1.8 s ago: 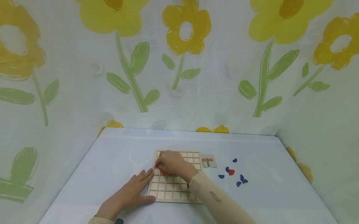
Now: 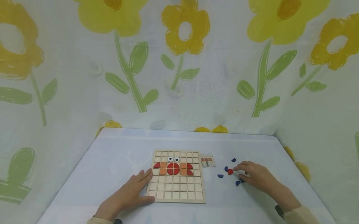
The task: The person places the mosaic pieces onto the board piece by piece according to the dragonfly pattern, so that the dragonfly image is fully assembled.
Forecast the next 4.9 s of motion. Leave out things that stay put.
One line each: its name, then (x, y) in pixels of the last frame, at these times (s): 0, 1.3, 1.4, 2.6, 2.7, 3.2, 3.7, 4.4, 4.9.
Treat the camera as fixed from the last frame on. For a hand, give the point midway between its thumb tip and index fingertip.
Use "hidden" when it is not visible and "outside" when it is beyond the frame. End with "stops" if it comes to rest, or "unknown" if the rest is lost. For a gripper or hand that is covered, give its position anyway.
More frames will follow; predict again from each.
red quarter-circle piece: (231, 172) (230, 179) (230, 179) (229, 179) (229, 179) (228, 180) (227, 179) (200, 166) (176, 163)
right hand: (236, 176) (230, 180) (230, 181) (229, 183) (229, 182) (228, 183) (227, 182) (199, 169) (175, 165)

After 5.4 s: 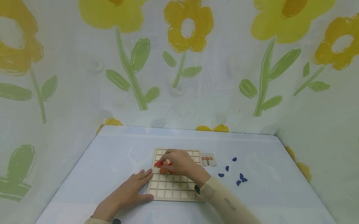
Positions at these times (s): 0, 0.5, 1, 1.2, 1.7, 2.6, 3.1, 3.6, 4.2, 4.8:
red quarter-circle piece: (160, 164) (156, 170) stops
right hand: (159, 167) (155, 171) (154, 172) (154, 172) (154, 172) (171, 171) (203, 164) (228, 164) (227, 170) (227, 173)

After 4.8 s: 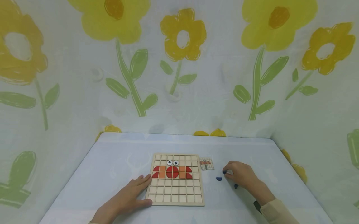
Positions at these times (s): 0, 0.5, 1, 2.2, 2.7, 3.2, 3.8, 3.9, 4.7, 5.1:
blue semicircle piece: (225, 172) (223, 168) (206, 167) (170, 180) stops
right hand: (225, 176) (222, 172) (205, 169) (168, 183) (168, 185) (168, 185) (170, 182) (173, 178) (223, 154) (232, 165)

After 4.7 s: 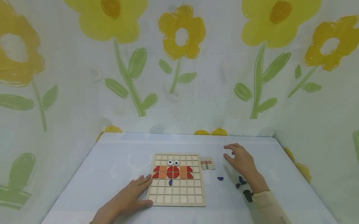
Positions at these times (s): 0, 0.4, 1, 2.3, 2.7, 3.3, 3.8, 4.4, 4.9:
blue semicircle piece: (233, 162) (233, 162) (233, 163) (194, 167) (185, 171) (177, 180) (175, 182) stops
right hand: (224, 154) (234, 165) (233, 166) (192, 170) (182, 174) (174, 184) (172, 186) (172, 185) (181, 176)

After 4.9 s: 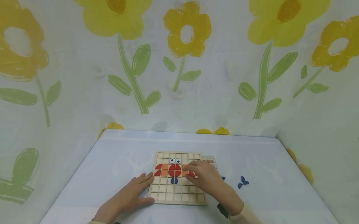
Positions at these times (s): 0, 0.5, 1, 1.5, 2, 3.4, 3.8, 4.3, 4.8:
blue semicircle piece: (240, 185) (240, 185) (240, 185) (240, 185) (239, 186) (208, 177) (190, 180) (176, 181) (172, 188)
right hand: (183, 175) (220, 166) (241, 171) (239, 190) (238, 192) (207, 180) (188, 182) (174, 185) (169, 191)

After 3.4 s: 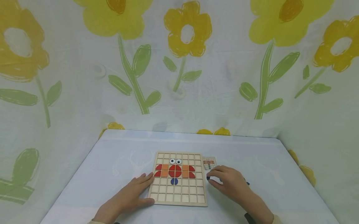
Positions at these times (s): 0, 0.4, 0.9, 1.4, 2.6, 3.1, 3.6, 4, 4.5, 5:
blue semicircle piece: (209, 178) (190, 181) (176, 182) (172, 189) stops
right hand: (207, 181) (188, 183) (174, 186) (169, 192) (171, 194) (192, 180) (227, 175) (238, 178) (242, 183) (242, 186)

